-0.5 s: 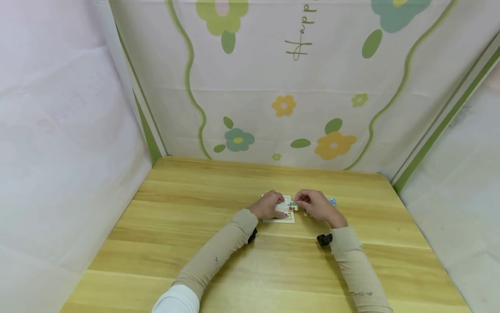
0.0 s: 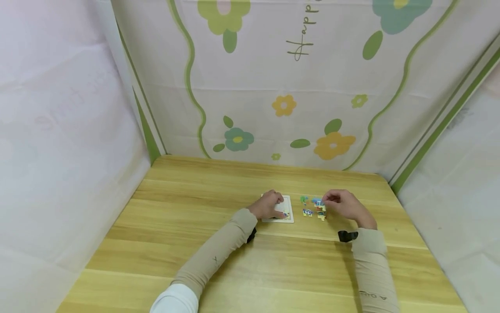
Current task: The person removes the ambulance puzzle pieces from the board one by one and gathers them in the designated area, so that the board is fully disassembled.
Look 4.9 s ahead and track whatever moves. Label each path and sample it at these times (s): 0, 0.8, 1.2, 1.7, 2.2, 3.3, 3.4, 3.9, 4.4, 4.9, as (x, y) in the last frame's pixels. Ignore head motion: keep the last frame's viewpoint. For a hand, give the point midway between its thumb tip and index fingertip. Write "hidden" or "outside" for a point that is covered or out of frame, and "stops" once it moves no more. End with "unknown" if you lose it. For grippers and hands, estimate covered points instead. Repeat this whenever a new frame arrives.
white puzzle piece with teal window and red mark: (320, 206) (334, 213) stops
left hand: (285, 210) (285, 210) (285, 210) (279, 205) (265, 212) (269, 216) stops
right hand: (326, 204) (339, 211) (338, 213) (330, 206) (289, 204) (269, 215) (269, 214) (269, 214) (270, 213) (270, 209)

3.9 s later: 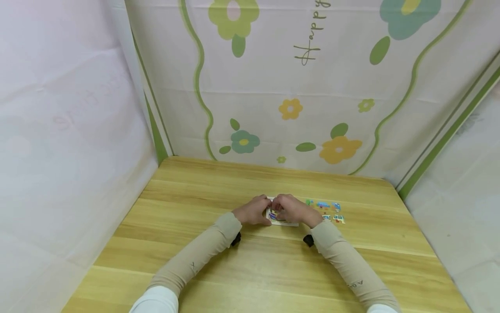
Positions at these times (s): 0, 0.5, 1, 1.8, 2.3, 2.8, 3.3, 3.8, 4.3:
puzzle piece with dark blue and red pattern: (272, 217) (273, 216) (275, 214) (310, 225) (318, 231) stops
right hand: (274, 216) (275, 215) (275, 211) (312, 222) (320, 226) (317, 225) (314, 219) (293, 216) (285, 221)

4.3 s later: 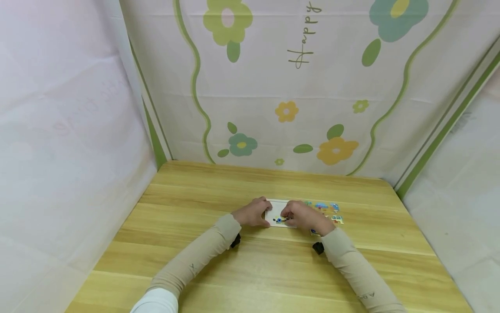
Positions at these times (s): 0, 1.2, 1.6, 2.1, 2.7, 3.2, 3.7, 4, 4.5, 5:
wide blue and yellow puzzle piece: (279, 220) (280, 219) (289, 217) (317, 219) (329, 231) stops
right hand: (283, 222) (284, 216) (294, 214) (323, 219) (335, 229) (332, 229) (321, 228) (307, 224) (291, 220) (291, 223)

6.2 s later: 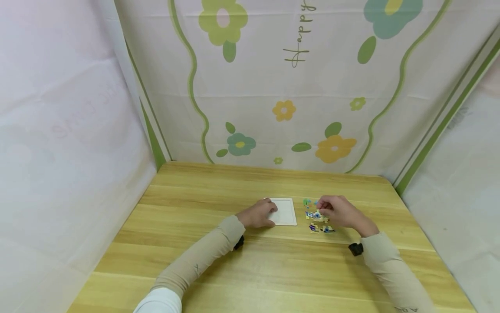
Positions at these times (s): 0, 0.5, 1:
white corner puzzle piece with blue wheel: (317, 215) (346, 223) (342, 228)
right hand: (321, 213) (350, 219) (346, 225)

